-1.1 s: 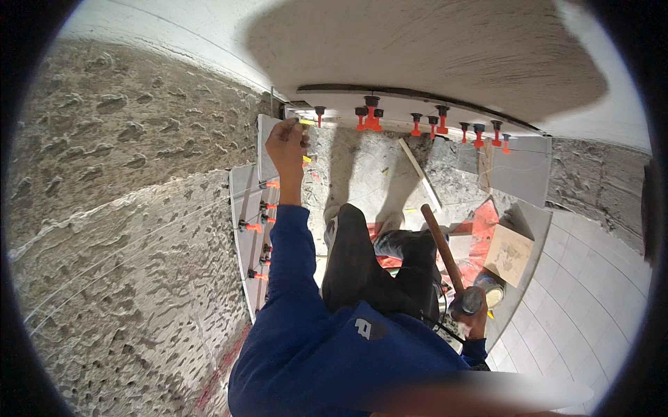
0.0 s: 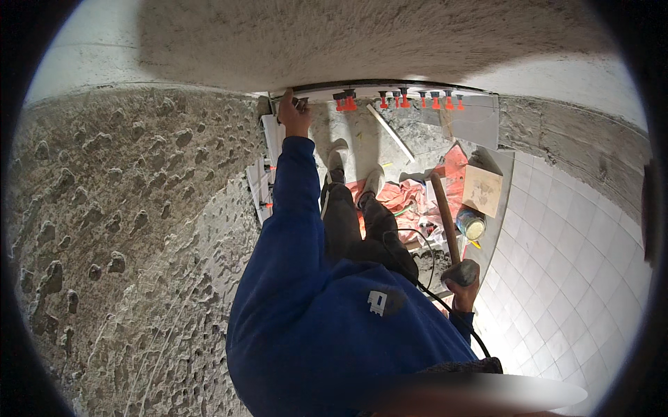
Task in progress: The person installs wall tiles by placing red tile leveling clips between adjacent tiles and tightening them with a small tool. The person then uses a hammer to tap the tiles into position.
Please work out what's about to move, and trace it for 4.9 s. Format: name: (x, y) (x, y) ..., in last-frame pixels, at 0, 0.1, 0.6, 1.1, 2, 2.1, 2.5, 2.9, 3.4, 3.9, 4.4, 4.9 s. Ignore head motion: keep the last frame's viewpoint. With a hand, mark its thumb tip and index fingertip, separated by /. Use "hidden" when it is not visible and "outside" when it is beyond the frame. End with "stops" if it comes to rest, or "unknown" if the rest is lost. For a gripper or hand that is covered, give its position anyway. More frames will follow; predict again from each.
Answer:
wooden-handled hammer: (451, 238) (453, 240) (452, 244) (454, 236) (472, 184) (472, 181) (484, 161) (487, 159) (486, 157) (485, 162) (474, 167) (472, 175)
left hand: (288, 91)/(290, 95) (288, 92)/(289, 96) (292, 92)/(291, 92) (297, 95)/(292, 91) (325, 94)/(318, 95) (326, 93)/(319, 93) (332, 86)/(322, 86) (320, 100)/(316, 90) (326, 84)/(310, 106) (306, 87)/(297, 107) (296, 87)/(290, 108) (297, 88)/(291, 101)
right hand: (447, 282)/(463, 264) (448, 284)/(464, 265) (442, 287)/(462, 268) (444, 281)/(463, 262) (480, 225)/(487, 204) (482, 220)/(489, 199) (503, 195)/(504, 174) (505, 194)/(506, 170) (501, 195)/(504, 169) (497, 196)/(502, 171) (487, 208)/(497, 183) (481, 218)/(493, 194)

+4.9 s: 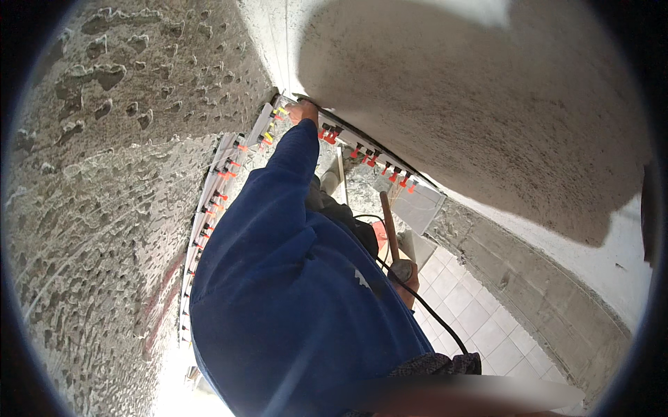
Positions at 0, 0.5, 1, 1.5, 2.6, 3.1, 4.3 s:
wooden-handled hammer: (392, 241) (384, 243) (375, 252) (373, 254) (376, 264) (371, 265) (327, 320)
left hand: (304, 100)/(291, 106) (302, 106)/(294, 104) (300, 107)/(292, 105) (280, 105)/(277, 97) (275, 102)/(273, 100) (272, 126)/(274, 122) (419, 187)/(410, 186)
right hand: (384, 276)/(402, 263) (377, 277)/(393, 266) (362, 284)/(380, 274) (359, 288)/(375, 278) (355, 296)/(378, 285) (351, 294)/(369, 286) (307, 331)/(315, 332)

